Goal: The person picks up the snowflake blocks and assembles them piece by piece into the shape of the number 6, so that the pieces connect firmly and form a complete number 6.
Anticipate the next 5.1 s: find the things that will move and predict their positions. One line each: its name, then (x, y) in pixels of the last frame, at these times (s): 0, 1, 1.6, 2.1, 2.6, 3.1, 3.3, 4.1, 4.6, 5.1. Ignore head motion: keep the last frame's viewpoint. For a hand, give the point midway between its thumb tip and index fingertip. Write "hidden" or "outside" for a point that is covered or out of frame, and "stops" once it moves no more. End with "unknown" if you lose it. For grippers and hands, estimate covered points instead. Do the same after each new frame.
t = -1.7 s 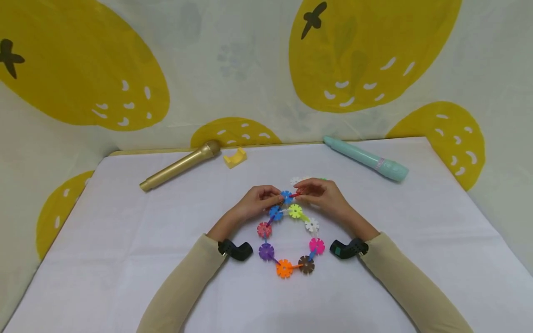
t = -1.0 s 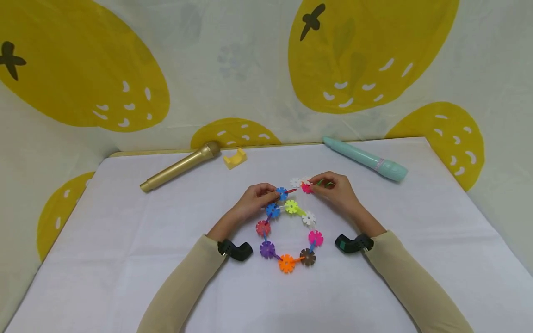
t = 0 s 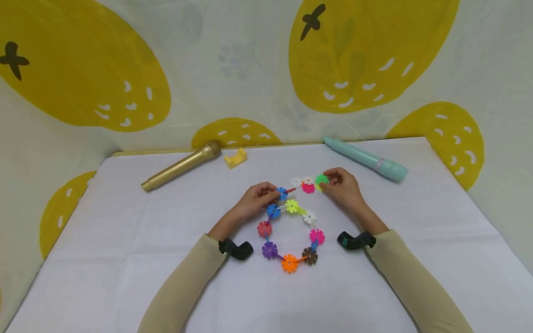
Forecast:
green snowflake block: (322, 180) (304, 187) (299, 194) (300, 192) (299, 188) stops
yellow snowflake block: (319, 188) (319, 188) (319, 188) (319, 188) (319, 188) (319, 188) (321, 185) (317, 182) (308, 188) (307, 190)
right hand: (330, 180) (312, 183) (307, 189) (307, 187) (314, 184) (322, 185) (325, 185) (324, 184) (318, 191) (314, 193)

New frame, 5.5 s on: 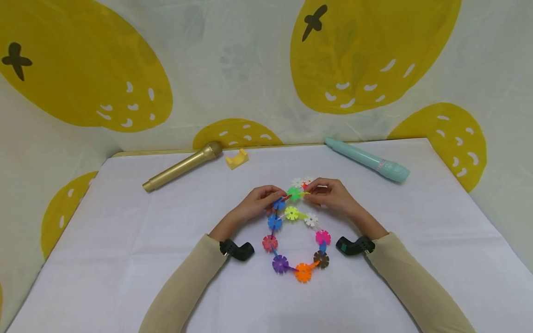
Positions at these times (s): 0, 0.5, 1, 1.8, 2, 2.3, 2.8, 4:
green snowflake block: (295, 193) (290, 198) (291, 197) (287, 197) (287, 197) (288, 197) (286, 197) (284, 193)
yellow snowflake block: (305, 193) (300, 197) (301, 195) (297, 197) (297, 198) (298, 197) (296, 196) (293, 192)
right hand: (312, 196) (309, 199) (307, 197) (317, 187) (318, 184) (318, 180) (318, 180) (310, 186)

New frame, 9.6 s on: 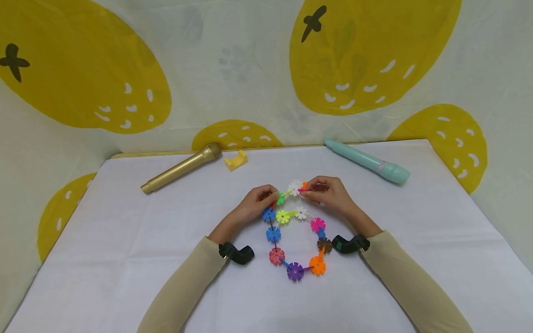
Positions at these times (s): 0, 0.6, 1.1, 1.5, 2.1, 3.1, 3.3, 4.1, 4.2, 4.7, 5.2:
multicolored snowflake block chain: (283, 216) (283, 217) (280, 218) (277, 225) stops
green snowflake block: (279, 199) (280, 199) (276, 201) (272, 207) stops
yellow snowflake block: (286, 194) (286, 194) (283, 195) (278, 201) (277, 199) (275, 197) (275, 197) (275, 198) stops
white snowflake block: (294, 190) (295, 190) (291, 191) (286, 197) stops
pink snowflake block: (303, 191) (303, 190) (300, 192) (295, 197) stops
orange snowflake block: (305, 185) (305, 185) (305, 186) (306, 186) (307, 187) (308, 188) (306, 191) (302, 194) stops

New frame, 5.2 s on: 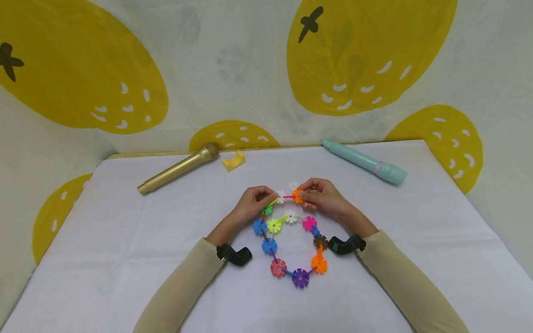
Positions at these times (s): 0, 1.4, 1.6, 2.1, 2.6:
white snowflake block: (292, 187) (294, 186) (299, 188) (305, 192) (306, 192)

